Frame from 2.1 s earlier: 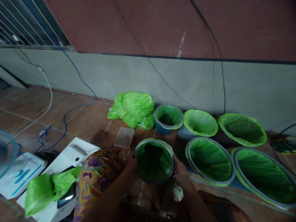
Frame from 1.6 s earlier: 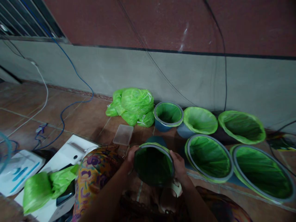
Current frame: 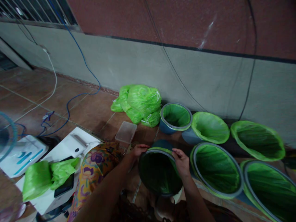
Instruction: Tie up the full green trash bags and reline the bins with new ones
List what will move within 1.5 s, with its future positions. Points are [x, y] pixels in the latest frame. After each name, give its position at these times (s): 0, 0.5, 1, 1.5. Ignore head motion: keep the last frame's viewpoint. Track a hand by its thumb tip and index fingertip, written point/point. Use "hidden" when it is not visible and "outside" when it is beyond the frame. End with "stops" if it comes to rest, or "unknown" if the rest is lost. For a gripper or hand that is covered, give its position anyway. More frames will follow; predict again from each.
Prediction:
left hand: [150, 150]/[150, 148] [160, 149]/[163, 146] [155, 150]/[156, 148] [159, 149]/[160, 148]

